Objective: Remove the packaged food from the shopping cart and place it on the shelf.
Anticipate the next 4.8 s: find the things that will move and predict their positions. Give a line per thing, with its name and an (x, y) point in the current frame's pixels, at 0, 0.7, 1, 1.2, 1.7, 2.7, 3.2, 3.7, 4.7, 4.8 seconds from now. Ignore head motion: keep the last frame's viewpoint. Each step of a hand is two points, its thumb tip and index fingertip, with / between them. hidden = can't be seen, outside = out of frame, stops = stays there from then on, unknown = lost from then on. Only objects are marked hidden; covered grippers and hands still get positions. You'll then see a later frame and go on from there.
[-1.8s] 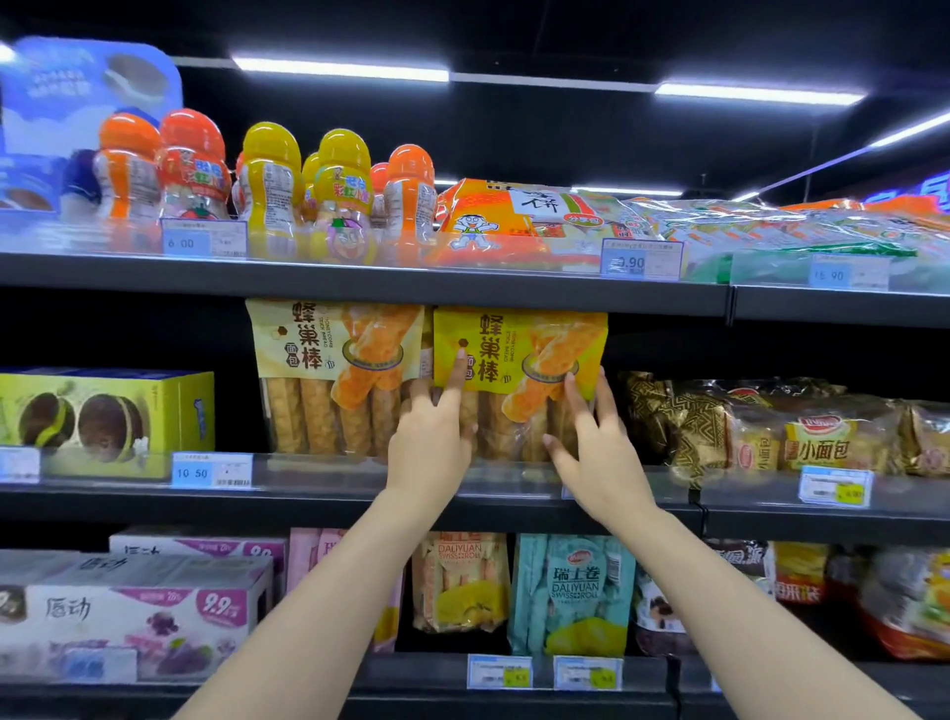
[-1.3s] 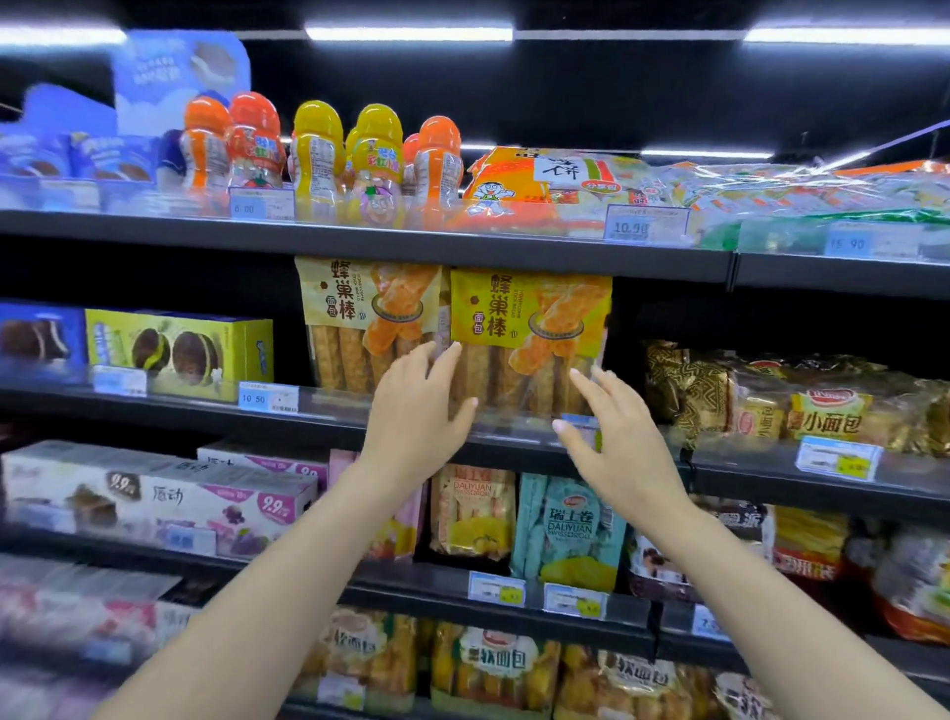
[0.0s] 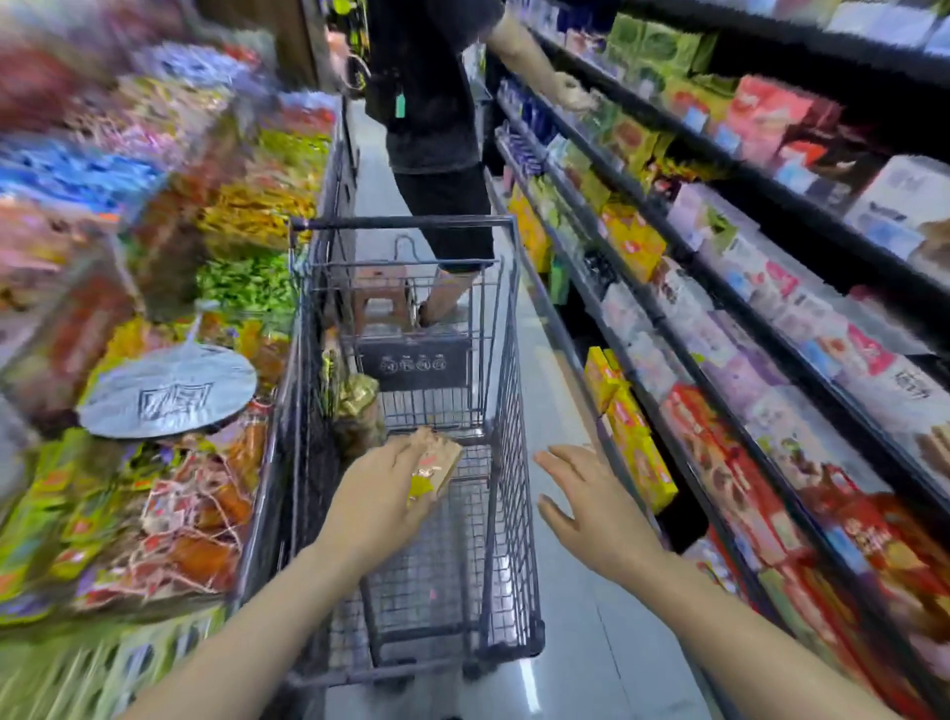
beige and yellow Swiss roll pack: (432, 465) (432, 465) (432, 465) (432, 465) (419, 461) (469, 296) (735, 131) hidden hidden hidden
left hand: (432, 501)/(422, 449) (379, 453)/(359, 422) (378, 448)/(363, 426) (381, 455)/(370, 441) (406, 478)/(394, 472) (459, 335)/(438, 302) (679, 213)/(656, 128) unknown
right hand: (534, 493)/(535, 462) (459, 437)/(458, 412) (456, 441)/(463, 422) (448, 454)/(459, 440) (432, 475)/(440, 471) (476, 334)/(485, 298) (724, 223)/(790, 154) unknown

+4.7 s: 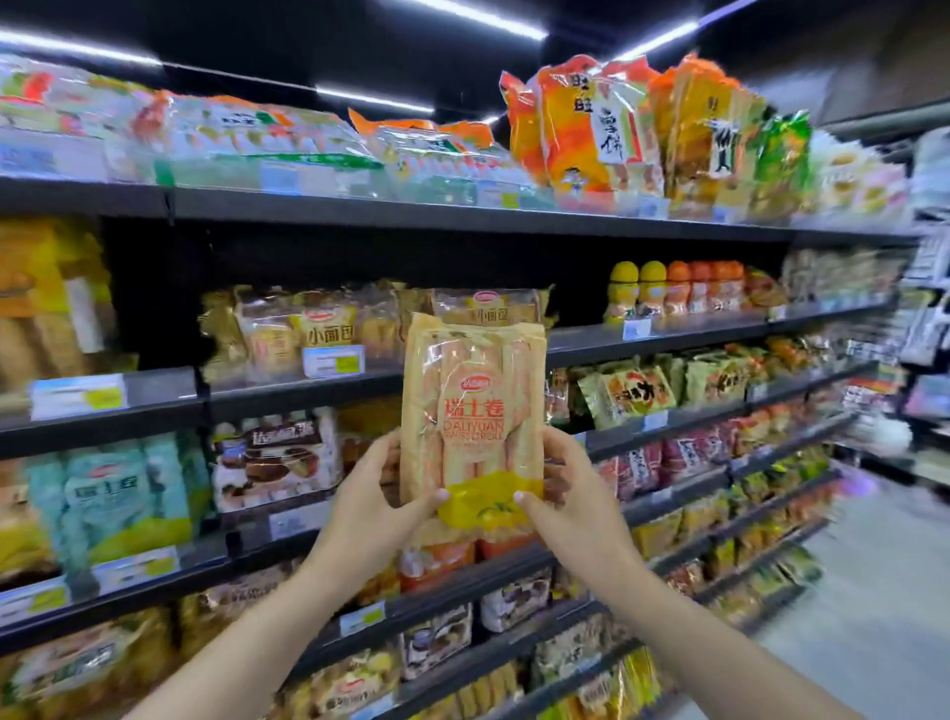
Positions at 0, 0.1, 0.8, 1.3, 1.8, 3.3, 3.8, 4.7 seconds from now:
beige and yellow Swiss roll pack: (473, 426) (505, 420) (574, 419) (350, 523) outside outside outside outside
left hand: (452, 491)/(420, 436) (489, 478)/(459, 424) (566, 467)/(535, 427) (339, 594)/(301, 558) outside outside outside outside
right hand: (516, 490)/(521, 433) (542, 477)/(549, 429) (601, 452)/(606, 409) (397, 548)/(387, 488) outside outside outside/(13, 521) outside

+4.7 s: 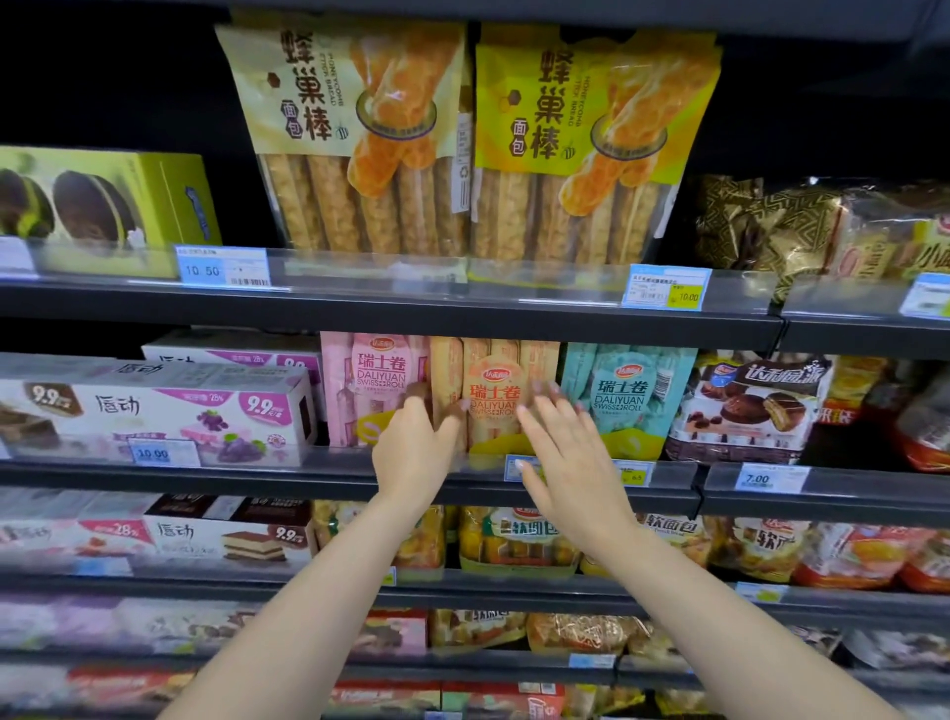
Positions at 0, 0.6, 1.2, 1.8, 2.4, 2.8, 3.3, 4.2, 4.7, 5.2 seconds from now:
beige and yellow Swiss roll pack: (494, 398) (495, 395) (517, 400) hidden hidden hidden hidden hidden hidden hidden
left hand: (456, 402)/(433, 415) (446, 406)/(433, 415) (374, 633)/(335, 580) unknown
right hand: (522, 465)/(526, 411) (504, 466)/(506, 418) (461, 606)/(429, 546) outside unknown

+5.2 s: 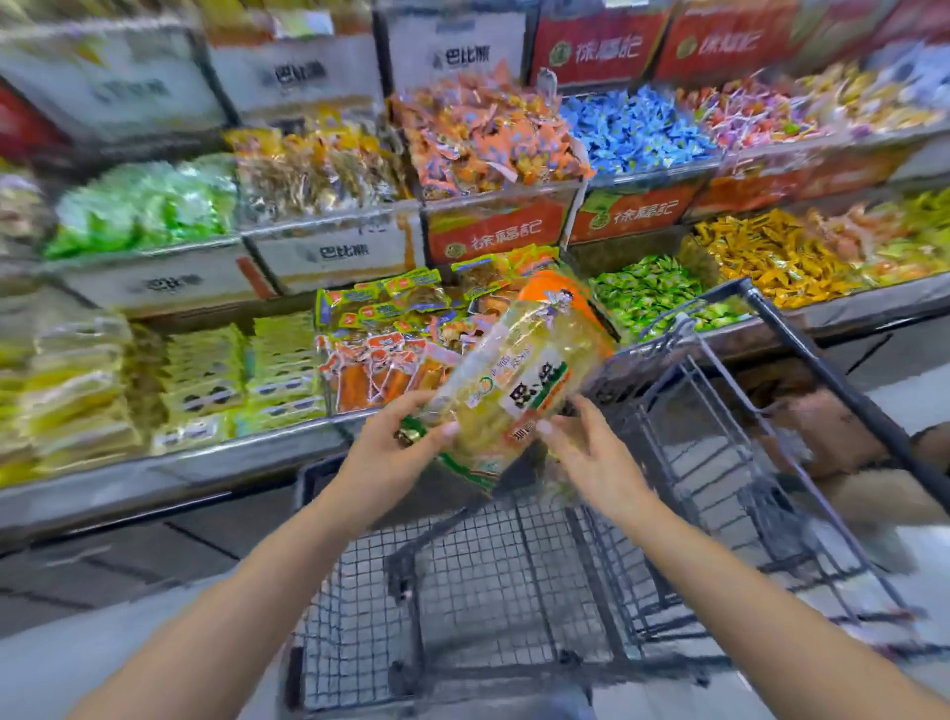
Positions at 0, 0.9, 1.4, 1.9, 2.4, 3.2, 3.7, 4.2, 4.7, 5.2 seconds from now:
orange and green rice cracker pack: (512, 379) outside hidden hidden hidden hidden hidden hidden hidden hidden
left hand: (456, 421)/(456, 399) outside unknown
right hand: (537, 423)/(560, 387) outside unknown

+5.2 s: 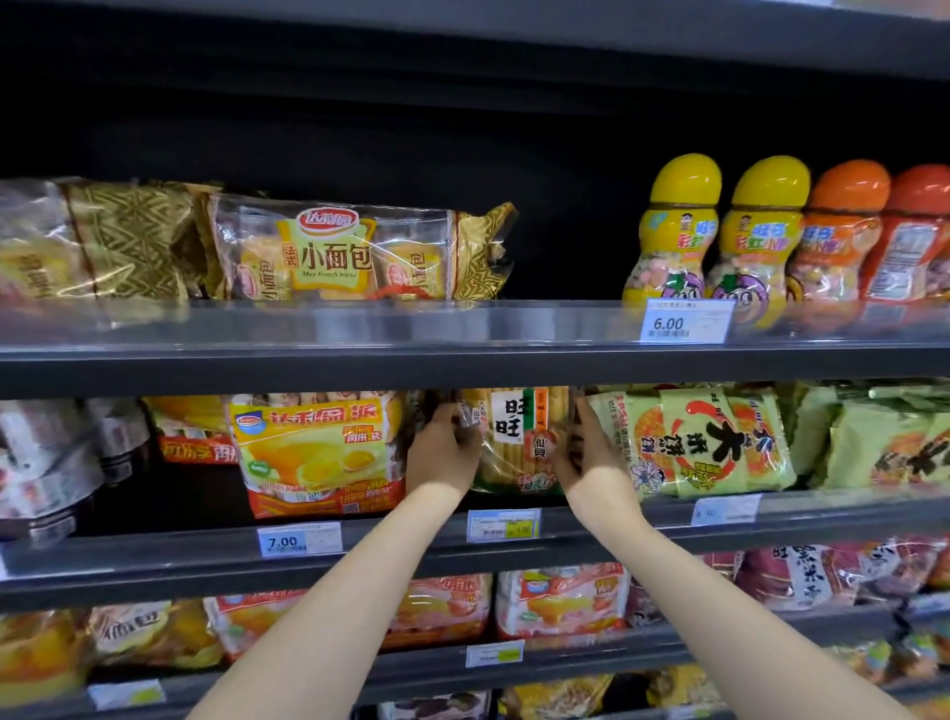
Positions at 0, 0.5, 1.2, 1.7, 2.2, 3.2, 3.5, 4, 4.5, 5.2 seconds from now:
left hand: (474, 421)/(462, 409) (484, 436)/(457, 408) outside/(378, 642) unknown
right hand: (547, 445)/(573, 390) (565, 461)/(586, 404) (537, 639)/(497, 559) unknown

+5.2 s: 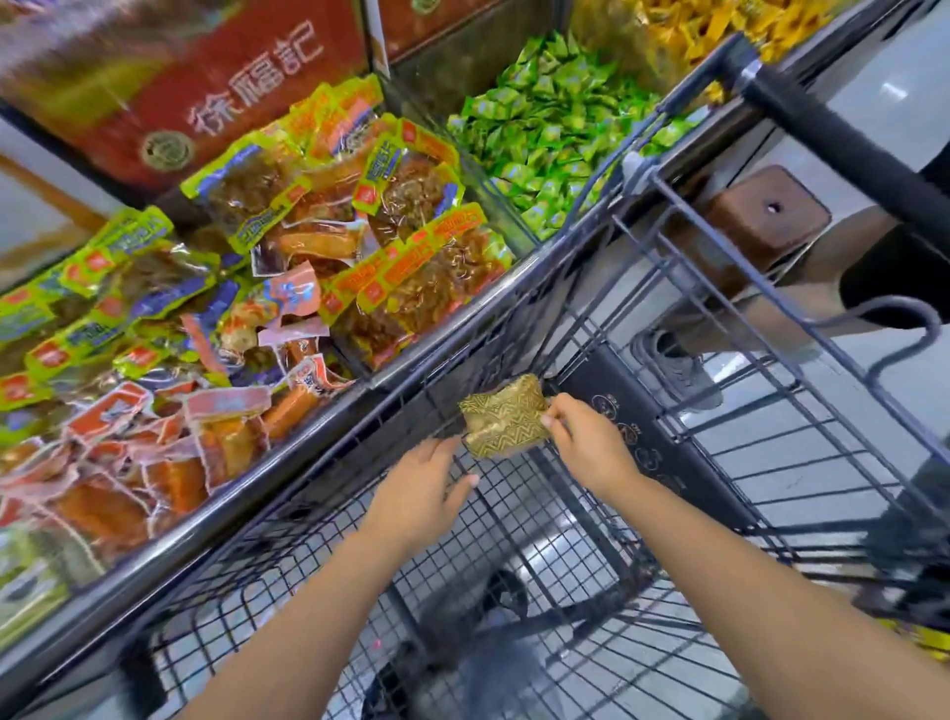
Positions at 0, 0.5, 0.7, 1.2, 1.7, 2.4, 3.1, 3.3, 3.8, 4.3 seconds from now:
gold-ended bag of mini bread: (503, 420) (482, 549) (417, 684) hidden hidden hidden hidden hidden hidden hidden
left hand: (477, 470)/(457, 424) (427, 673)/(393, 529) outside/(293, 681) unknown
right hand: (546, 416)/(553, 427) (527, 645)/(532, 661) unknown

